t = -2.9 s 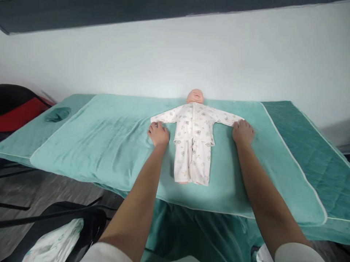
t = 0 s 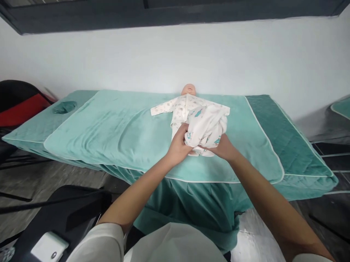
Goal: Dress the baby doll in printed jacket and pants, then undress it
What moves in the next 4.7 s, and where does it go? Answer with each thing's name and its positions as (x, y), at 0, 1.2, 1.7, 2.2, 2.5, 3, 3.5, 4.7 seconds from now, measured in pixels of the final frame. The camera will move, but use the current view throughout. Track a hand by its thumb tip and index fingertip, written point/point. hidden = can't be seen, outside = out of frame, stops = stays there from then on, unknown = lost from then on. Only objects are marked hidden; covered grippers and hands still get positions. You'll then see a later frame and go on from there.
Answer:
white cloth with teal prints: (207, 127) (232, 130) stops

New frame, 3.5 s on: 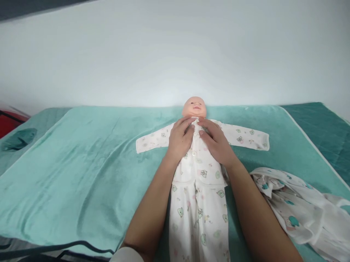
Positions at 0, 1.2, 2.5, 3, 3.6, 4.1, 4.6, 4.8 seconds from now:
left hand: (192, 126)/(198, 120) (190, 136)/(194, 132) (189, 138)/(196, 137) (196, 155)/(194, 154) (194, 152)/(194, 152) (198, 155)/(198, 155) stops
right hand: (201, 132)/(196, 124) (201, 133)/(197, 135) (201, 134)/(199, 135) (196, 153)/(195, 145) (198, 156)/(194, 141) stops

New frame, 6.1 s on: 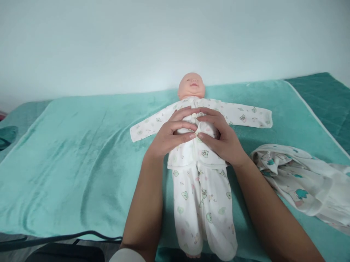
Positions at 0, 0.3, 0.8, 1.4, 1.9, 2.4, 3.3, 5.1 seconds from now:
printed baby jacket: (197, 134) (196, 134) (197, 134) (198, 134) (203, 133) (203, 132) (197, 133) (171, 143)
left hand: (199, 135)/(200, 134) (199, 136)/(200, 134) (199, 136)/(200, 134) (200, 135)/(199, 134) (198, 127)/(187, 131) (195, 121)/(189, 125) (152, 123)/(152, 125) (156, 117)/(158, 114)
right hand: (198, 135)/(197, 122) (198, 134)/(197, 123) (199, 134)/(202, 132) (201, 137)/(198, 136) (230, 111)/(231, 119) (217, 114)/(219, 116) (232, 106)/(224, 99) (165, 121)/(164, 121)

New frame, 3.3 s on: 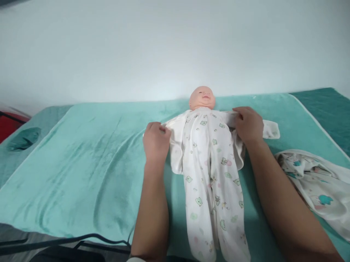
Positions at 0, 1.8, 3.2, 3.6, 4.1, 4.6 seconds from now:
printed baby jacket: (207, 141) (178, 150) (176, 146) (207, 142) (236, 143) (241, 144)
baby doll: (208, 153) (208, 153) (208, 151) (207, 151) (204, 150) (196, 148)
left hand: (166, 130)/(166, 132) (168, 124)/(169, 121) (160, 131)/(163, 123) (168, 134)/(170, 118) (235, 131)/(237, 128) (231, 124)/(233, 119)
right hand: (240, 117)/(232, 110) (176, 129)/(176, 128) (193, 113)/(186, 113) (241, 126)/(234, 116) (239, 120)/(234, 117) (245, 120)/(238, 115)

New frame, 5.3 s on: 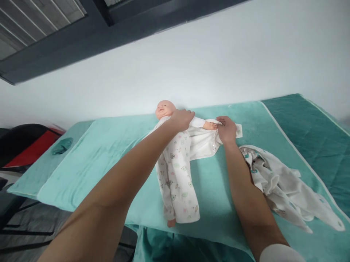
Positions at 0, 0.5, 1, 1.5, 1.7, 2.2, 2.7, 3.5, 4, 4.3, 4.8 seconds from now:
printed baby pants: (177, 175) (177, 175) (178, 176) (177, 180) (178, 181) (179, 181) (181, 186) (180, 189) (178, 176) (178, 175) (181, 178)
baby doll: (173, 147) (178, 149) (166, 154) stops
left hand: (184, 123)/(190, 120) (192, 127)/(197, 123) (169, 128)/(170, 124) (172, 134)/(171, 135) (173, 135)/(172, 137) (174, 136)/(171, 138) (167, 157)/(167, 161) (167, 162)/(167, 159) (169, 148)/(169, 145) (169, 148)/(169, 145) (170, 163)/(170, 161)
right hand: (218, 126)/(217, 119) (224, 121)/(224, 116) (183, 133)/(181, 127) (175, 143)/(177, 128) (174, 144)/(178, 133) (190, 139)/(200, 148) (187, 149)/(195, 153) (184, 165)/(192, 168) (185, 151)/(191, 152) (185, 148)/(192, 150) (186, 148)/(191, 149)

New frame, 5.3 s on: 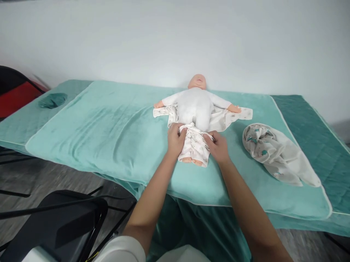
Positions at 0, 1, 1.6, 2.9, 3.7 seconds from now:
printed baby pants: (195, 146) (194, 147) (195, 147) (193, 147) (197, 158)
left hand: (185, 128)/(185, 127) (185, 138)/(183, 141) (186, 142)/(183, 146) (193, 159)/(183, 140) (173, 164)/(176, 160)
right hand: (204, 134)/(206, 139) (201, 140)/(205, 144) (203, 137)/(204, 141) (192, 160)/(199, 148) (200, 183)/(206, 169)

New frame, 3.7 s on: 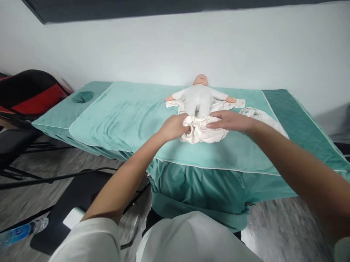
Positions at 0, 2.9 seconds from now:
printed baby pants: (202, 130) (170, 123)
baby doll: (199, 100) (199, 109)
left hand: (187, 127)/(189, 126) (191, 92)/(192, 98)
right hand: (206, 128)/(209, 127) (199, 83)/(206, 81)

